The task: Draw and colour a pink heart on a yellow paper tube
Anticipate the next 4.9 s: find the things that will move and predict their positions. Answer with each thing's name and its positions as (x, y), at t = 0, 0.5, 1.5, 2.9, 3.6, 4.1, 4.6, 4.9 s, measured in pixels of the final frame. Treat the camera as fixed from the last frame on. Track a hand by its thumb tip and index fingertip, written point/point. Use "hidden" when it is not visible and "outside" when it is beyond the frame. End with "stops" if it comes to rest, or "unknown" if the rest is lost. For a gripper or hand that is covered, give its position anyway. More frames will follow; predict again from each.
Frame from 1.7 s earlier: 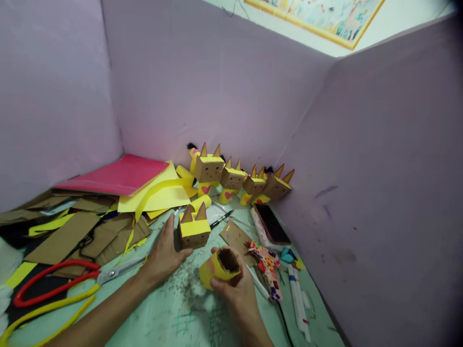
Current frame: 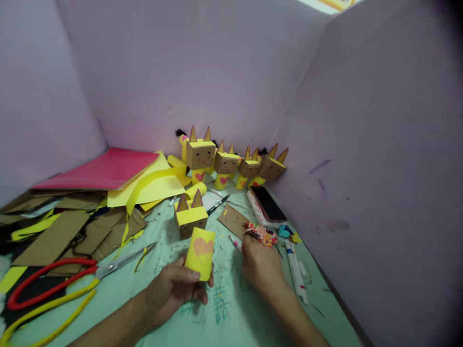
yellow paper tube with pink heart: (200, 254) (199, 257) (214, 292) (198, 254) stops
white marker with pink tip: (238, 246) (239, 240) (239, 264) (249, 263) (240, 260) stops
left hand: (200, 278)/(210, 262) (196, 281)/(213, 261) (232, 323)/(229, 293) (197, 273)/(206, 256) (198, 272)/(210, 254) stops
right hand: (252, 255)/(244, 250) (234, 249)/(238, 221) (220, 252)/(225, 257) (230, 256)/(226, 258) (222, 249)/(217, 255) (220, 248)/(216, 257) stops

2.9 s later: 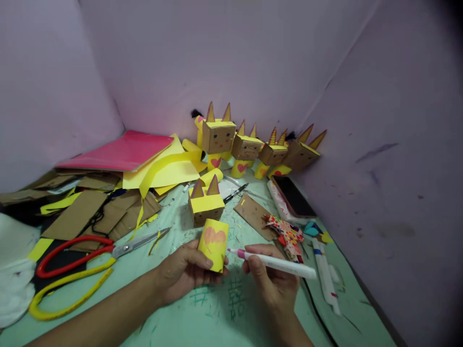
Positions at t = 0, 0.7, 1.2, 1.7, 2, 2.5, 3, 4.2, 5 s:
white marker with pink tip: (275, 263) (263, 258) (263, 257) (259, 257) (260, 256) (262, 255) stops
right hand: (251, 253)/(245, 253) (241, 243)/(235, 249) stops

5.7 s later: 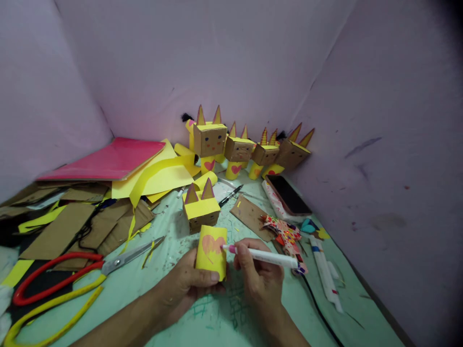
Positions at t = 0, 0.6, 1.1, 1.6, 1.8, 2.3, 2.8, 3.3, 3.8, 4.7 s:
white marker with pink tip: (260, 255) (259, 256) (261, 253) (261, 252) (257, 257) (260, 254) (255, 261) (258, 262) stops
left hand: (221, 276)/(224, 250) (221, 276)/(224, 250) (221, 277)/(225, 250) (222, 275)/(224, 250) (221, 275)/(225, 251) (222, 274)/(225, 251) (226, 278)/(230, 253) (229, 281)/(231, 253) (232, 283)/(227, 254) (233, 285)/(227, 257)
right hand: (238, 245)/(231, 253) (241, 244)/(234, 253) (240, 243)/(233, 252) (240, 244)/(234, 253) (238, 247)/(232, 257) (240, 245)/(233, 255) (236, 250)/(229, 259) (239, 252)/(232, 262) (240, 257)/(231, 261) (239, 260)/(231, 266)

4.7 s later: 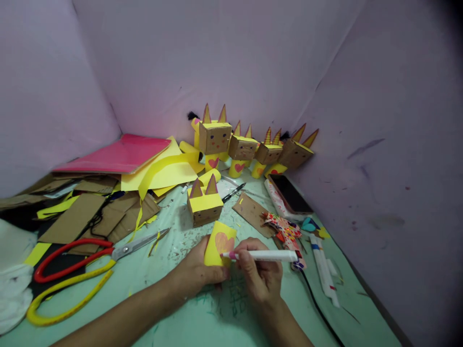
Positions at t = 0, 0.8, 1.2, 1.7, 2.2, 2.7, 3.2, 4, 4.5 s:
yellow paper tube with pink heart: (220, 246) (219, 245) (218, 245) (218, 245) (218, 245) (215, 246) (214, 248) (209, 254) (208, 248)
white marker with pink tip: (260, 255) (261, 255) (265, 252) (263, 253) (263, 252) (274, 253) (278, 256) (284, 260) (271, 251)
left hand: (234, 273)/(228, 249) (232, 273)/(230, 245) (231, 271)/(229, 247) (231, 272)/(232, 245) (231, 270)/(231, 245) (226, 269)/(223, 249) (221, 269)/(222, 248) (215, 282)/(219, 260) (221, 272)/(219, 249)
right hand: (241, 250)/(233, 255) (243, 247)/(235, 253) (245, 245)/(236, 251) (243, 246)/(235, 252) (243, 246)/(235, 253) (259, 243)/(247, 257) unknown

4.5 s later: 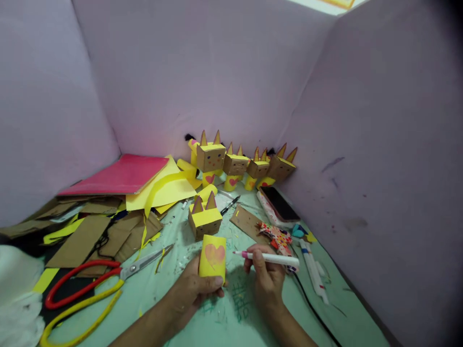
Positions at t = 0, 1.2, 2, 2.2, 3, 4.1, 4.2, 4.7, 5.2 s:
white marker with pink tip: (268, 257) (273, 264) (261, 263) (262, 268) (255, 260) (255, 258) (255, 256) (252, 261) (252, 260)
left hand: (226, 279)/(222, 260) (229, 289)/(230, 261) (222, 290)/(222, 261) (221, 285)/(223, 262) (219, 281)/(223, 255) (219, 282)/(222, 256) (219, 282)/(222, 256) (223, 287)/(231, 256) (226, 288)/(231, 258)
right hand: (254, 250)/(245, 256) (258, 255)/(249, 263) (244, 258)/(237, 265) (246, 259)/(239, 265) (236, 255)/(232, 260) (238, 252)/(232, 257) (238, 250)/(233, 254) (234, 258)/(230, 262) (234, 257)/(230, 261)

